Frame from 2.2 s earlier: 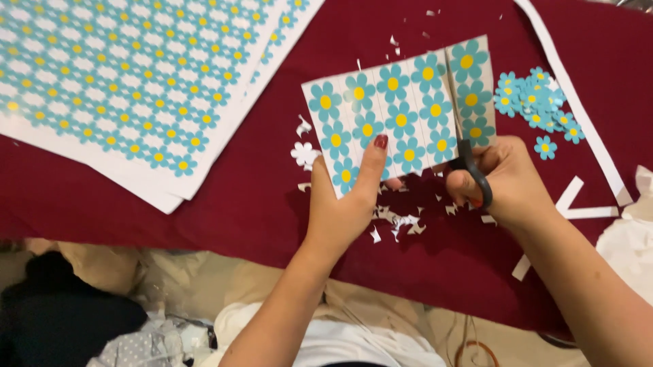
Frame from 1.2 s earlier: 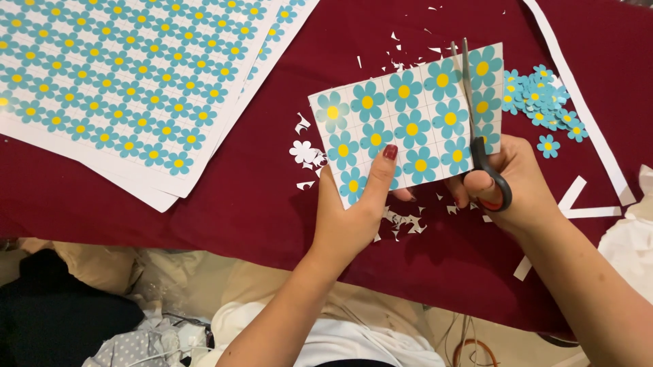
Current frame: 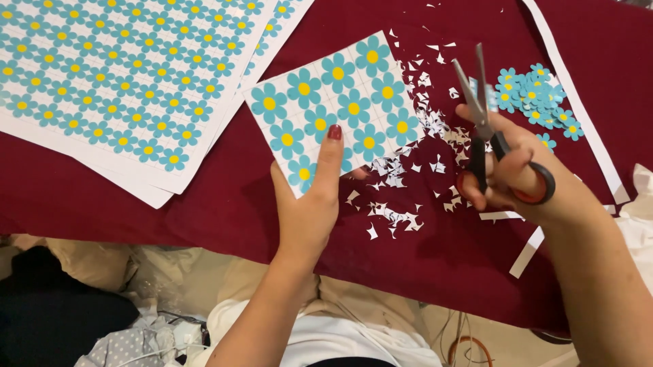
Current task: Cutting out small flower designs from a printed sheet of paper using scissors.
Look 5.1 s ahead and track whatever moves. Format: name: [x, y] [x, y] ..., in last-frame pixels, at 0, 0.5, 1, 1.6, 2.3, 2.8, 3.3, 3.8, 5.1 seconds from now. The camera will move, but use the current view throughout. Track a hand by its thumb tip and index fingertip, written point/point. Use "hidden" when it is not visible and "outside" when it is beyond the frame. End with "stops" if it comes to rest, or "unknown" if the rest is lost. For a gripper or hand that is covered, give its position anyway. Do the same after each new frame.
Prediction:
black-handled scissors: [485, 131] [451, 163] [438, 177] [436, 178] [434, 177] [433, 174] [434, 170] [432, 167] [440, 164]
small flower-print paper sheet: [333, 110] [327, 105] [358, 113] [363, 117] [359, 115] [365, 118] [372, 121] [373, 121] [383, 118]
left hand: [340, 134]/[321, 124] [342, 134]/[329, 120] [372, 145]/[366, 142] [378, 146]/[373, 152] [373, 146]/[359, 154] [379, 152]/[370, 141] [382, 153]/[379, 142] [386, 143]/[387, 153] [393, 147]/[401, 154]
right hand: [507, 139]/[455, 112] [464, 221]/[431, 199] [450, 238]/[431, 219] [448, 237]/[430, 218] [438, 234]/[433, 218] [442, 230]/[429, 218] [446, 224]/[429, 217] [439, 222]/[418, 207] [444, 210]/[430, 203]

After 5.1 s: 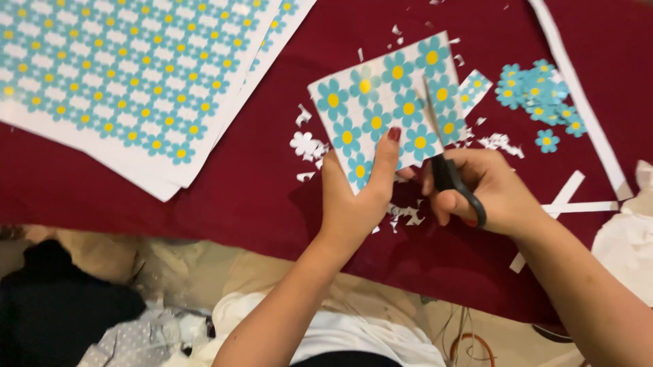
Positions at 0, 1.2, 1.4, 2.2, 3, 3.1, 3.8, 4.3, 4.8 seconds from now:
black-handled scissors: [440, 155] [451, 157] [451, 156] [460, 150] [460, 144] [459, 143] [457, 161] [457, 196] [534, 104]
small flower-print paper sheet: [384, 110] [393, 118] [391, 116] [401, 128] [402, 132] [402, 134] [368, 127] stops
small flower-print paper piece: hidden hidden hidden [468, 109] [469, 113] [469, 114] [463, 129] [452, 169] [434, 90]
left hand: [393, 138]/[402, 145] [397, 147]/[403, 149] [398, 146]/[402, 150] [415, 152]/[420, 166] [418, 155]/[424, 164] [419, 154]/[423, 161] [368, 130]/[298, 45] [437, 129]/[452, 148] [404, 84]/[420, 43]
right hand: [443, 200]/[431, 195] [456, 196]/[438, 203] [450, 191]/[437, 198] [466, 187]/[426, 172] [452, 176]/[450, 196] [442, 173]/[451, 197] [450, 205]/[444, 196] [478, 246]/[454, 230] [505, 128]/[475, 130]

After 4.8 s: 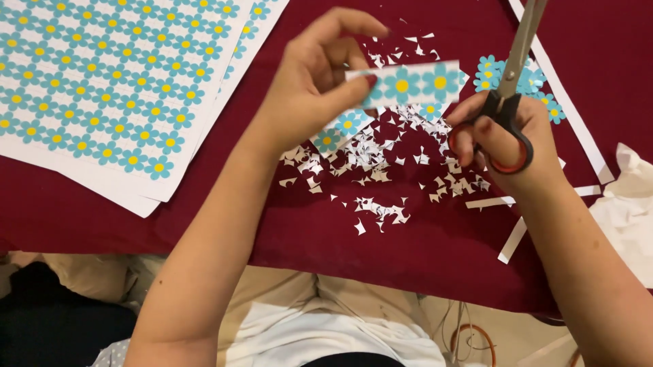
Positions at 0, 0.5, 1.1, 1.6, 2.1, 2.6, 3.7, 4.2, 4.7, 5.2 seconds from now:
black-handled scissors: [504, 94] [484, 72] [445, 121] [436, 132] [432, 137] [432, 130] [433, 128] [444, 121] [426, 137] [426, 135]
small flower-print paper piece: [403, 86] [403, 117] [384, 72] [390, 69] [392, 76] [399, 89] [399, 88] [379, 62] [406, 74] [413, 85]
left hand: [373, 82]/[384, 40] [391, 123]/[410, 100] [372, 84]/[389, 72] [386, 76]/[378, 57] [390, 83]/[392, 59] [394, 96]/[402, 77] [395, 94]/[400, 73] [364, 60]/[381, 44] [387, 79]/[374, 75] [400, 86]/[379, 87]
right hand: [477, 120]/[451, 123] [436, 101]/[446, 111] [442, 135]/[426, 152] [419, 163]/[426, 158] [418, 172]/[420, 157] [417, 166]/[424, 156] [414, 168]/[440, 158] [428, 147]/[429, 149] [409, 172]/[418, 161] [409, 171]/[421, 159]

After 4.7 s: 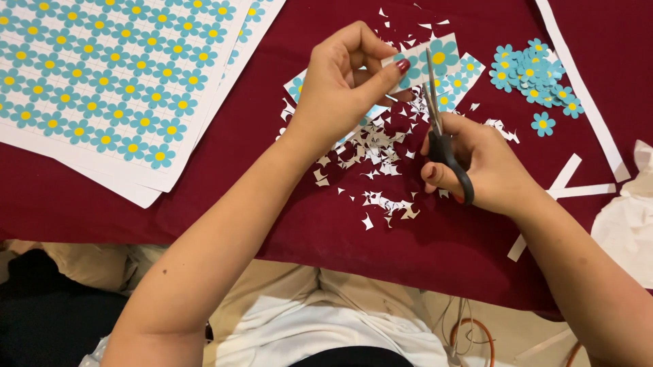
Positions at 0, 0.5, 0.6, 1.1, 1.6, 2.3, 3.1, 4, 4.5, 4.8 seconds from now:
black-handled scissors: [438, 131] [438, 129] [438, 128] [438, 127] [446, 119] [432, 159] [450, 106] [446, 157] [443, 164] [441, 160]
small flower-print paper piece: [421, 63] [428, 75] [428, 73] [427, 72] [407, 71] [426, 140] [408, 85] [408, 121] [412, 121] [420, 123]
left hand: [401, 68]/[387, 63] [414, 75]/[392, 76] [414, 75]/[392, 76] [413, 76]/[390, 75] [410, 65]/[392, 66] [423, 135]/[437, 129] [400, 91]/[409, 71] [403, 124]/[389, 114] [408, 127]/[381, 129] [414, 126]/[392, 118]
right hand: [418, 167]/[428, 156] [418, 166]/[430, 154] [417, 165]/[430, 154] [417, 166]/[436, 155] [423, 160]/[450, 147] [413, 204]/[410, 157] [436, 152]/[425, 114] [459, 212]/[423, 184] [463, 213]/[425, 195] [462, 209]/[415, 180]

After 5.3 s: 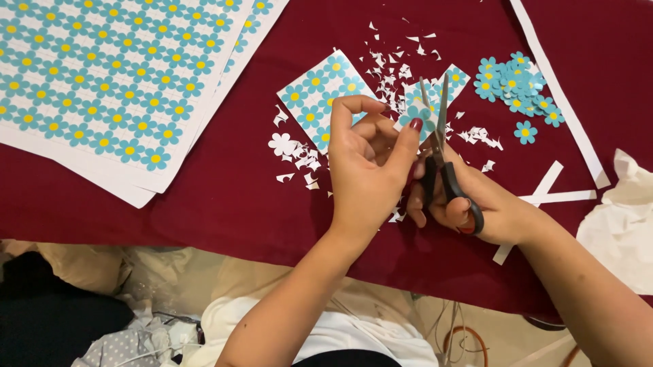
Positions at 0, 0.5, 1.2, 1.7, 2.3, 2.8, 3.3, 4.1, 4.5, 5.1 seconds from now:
left hand: [414, 127]/[382, 116] [418, 122]/[392, 117] [419, 125]/[384, 110] [419, 126]/[382, 109] [419, 125]/[380, 109] [414, 123]/[397, 127] [410, 122]/[386, 113] [406, 122]/[398, 115] [408, 126]/[402, 96] [404, 124]/[389, 90]
right hand: [462, 204]/[414, 181] [460, 199]/[406, 157] [453, 198]/[410, 169] [452, 200]/[409, 167] [447, 200]/[418, 178] [449, 200]/[421, 181] [448, 204]/[422, 184] stops

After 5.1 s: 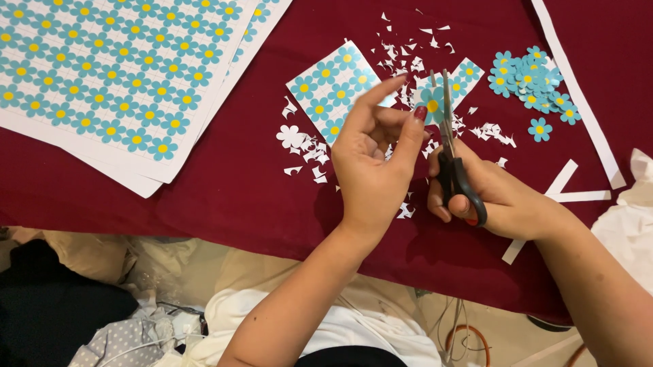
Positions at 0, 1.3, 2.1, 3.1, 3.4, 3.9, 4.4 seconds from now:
black-handled scissors: [448, 149] [443, 150] [453, 112] [429, 96] [431, 98] [440, 95] [486, 51]
small flower-print paper piece: [432, 105] [430, 106] [445, 71] [420, 55] [423, 59] [427, 32] outside
left hand: [418, 119]/[403, 82] [411, 114]/[371, 99] [430, 72]/[397, 36] [408, 58]/[376, 15] [412, 60]/[379, 24] [407, 37]/[374, 7] outside
right hand: [456, 203]/[435, 183] [449, 206]/[439, 189] [475, 157]/[438, 154] [428, 131]/[417, 133] [440, 138]/[416, 135] [453, 138]/[424, 131] [449, 82]/[445, 68]

